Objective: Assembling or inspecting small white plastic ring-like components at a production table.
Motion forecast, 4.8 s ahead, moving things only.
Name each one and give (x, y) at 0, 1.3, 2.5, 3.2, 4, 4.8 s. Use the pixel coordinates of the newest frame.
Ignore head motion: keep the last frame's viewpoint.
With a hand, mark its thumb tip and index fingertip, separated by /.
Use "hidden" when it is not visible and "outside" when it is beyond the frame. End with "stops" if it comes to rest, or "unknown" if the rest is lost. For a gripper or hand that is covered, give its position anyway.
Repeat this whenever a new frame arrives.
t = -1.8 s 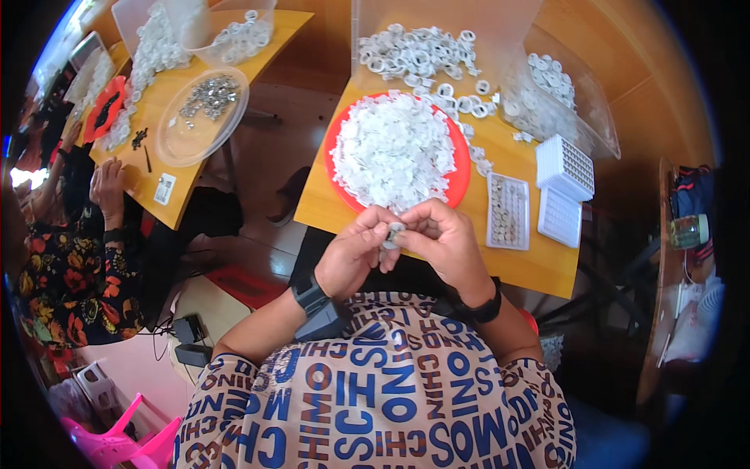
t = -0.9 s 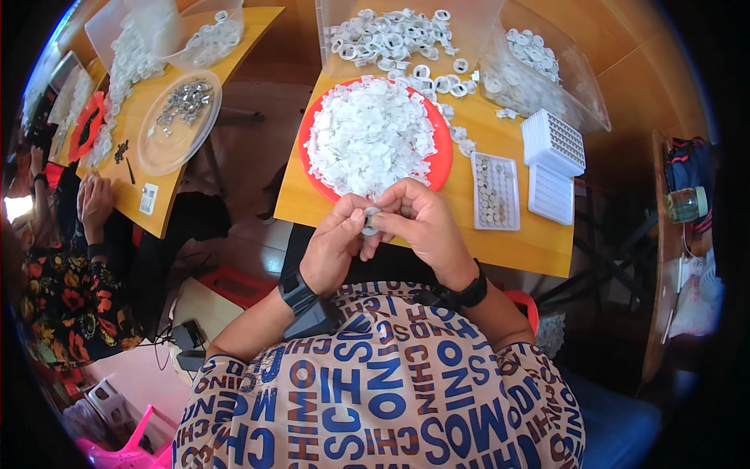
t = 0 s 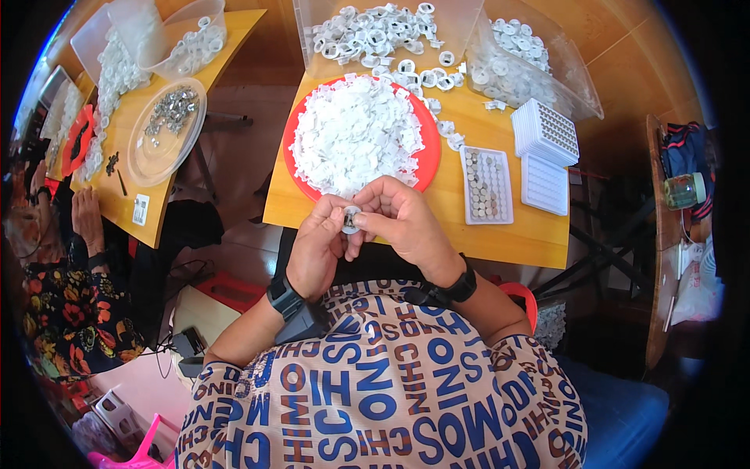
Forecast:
left hand: (337, 206)/(354, 211) (342, 209)/(359, 215) (352, 218)/(360, 221) (353, 222)/(361, 216) (352, 227)/(356, 220) (342, 215)/(360, 216)
right hand: (354, 217)/(356, 207) (359, 225)/(361, 209) (366, 233)/(367, 220) (363, 227)/(367, 217) (366, 228)/(369, 218) (366, 220)/(366, 216)

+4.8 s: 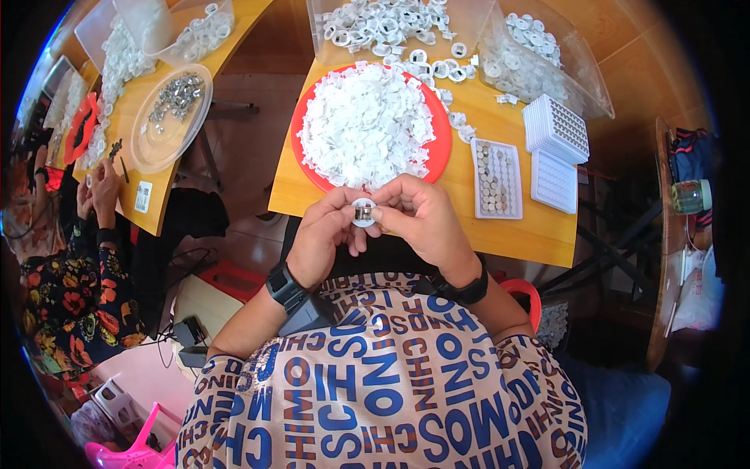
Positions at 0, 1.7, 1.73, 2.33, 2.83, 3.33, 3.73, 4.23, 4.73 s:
left hand: (350, 205)/(368, 206) (353, 216)/(371, 195) (354, 216)/(372, 195) (356, 214)/(371, 188) (361, 213)/(371, 186) (357, 210)/(366, 197) (352, 207)/(364, 199) (359, 219)/(369, 201) (357, 220)/(368, 202)
right hand: (375, 210)/(375, 206) (369, 212)/(374, 203) (369, 211)/(374, 202) (369, 203)/(375, 192) (370, 199)/(375, 187) (368, 205)/(366, 190) (369, 212)/(366, 194) (371, 215)/(372, 196) (373, 217)/(373, 200)

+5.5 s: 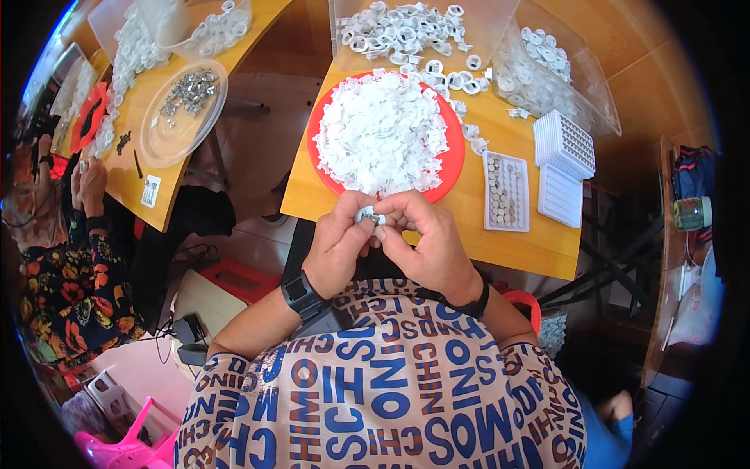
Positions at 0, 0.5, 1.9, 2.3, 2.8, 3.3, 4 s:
left hand: (365, 224)/(379, 213) (365, 229)/(383, 202) (372, 229)/(387, 202) (360, 209)/(384, 201) (360, 208)/(386, 204) (351, 206)/(377, 199) (350, 206)/(375, 196)
right hand: (384, 228)/(382, 209) (387, 216)/(383, 207) (383, 218)/(387, 204) (379, 214)/(382, 206) (373, 216)/(378, 205) (396, 190)/(402, 177) (426, 154)/(426, 143)

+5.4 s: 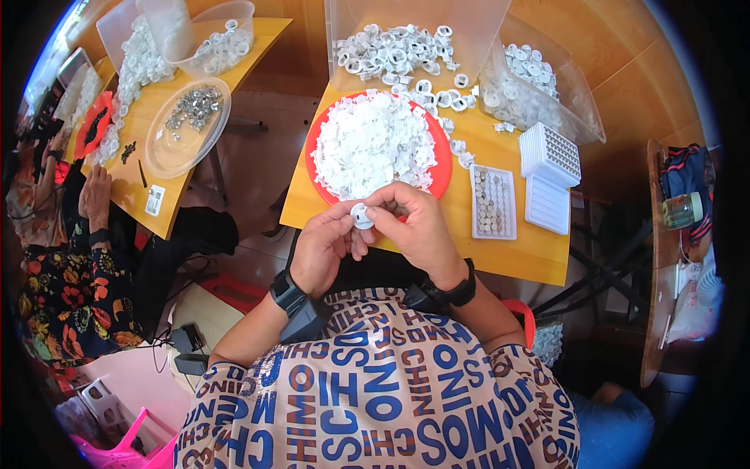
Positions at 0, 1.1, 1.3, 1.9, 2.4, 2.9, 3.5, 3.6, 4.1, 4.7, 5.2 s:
left hand: (347, 214)/(369, 208) (350, 223)/(361, 210) (351, 225)/(362, 213) (351, 228)/(361, 213) (355, 226)/(362, 213) (351, 231)/(364, 206) (350, 224)/(363, 211) (349, 223)/(359, 213) (361, 229)/(367, 217) stops
right hand: (371, 211)/(371, 208) (365, 224)/(370, 211) (365, 226)/(373, 215) (367, 226)/(372, 214) (368, 224)/(375, 217) (373, 214)/(374, 208) (371, 219)/(369, 214) (368, 221)/(365, 215) (364, 216)/(367, 209) (370, 220)/(368, 210) (374, 220)/(373, 213)

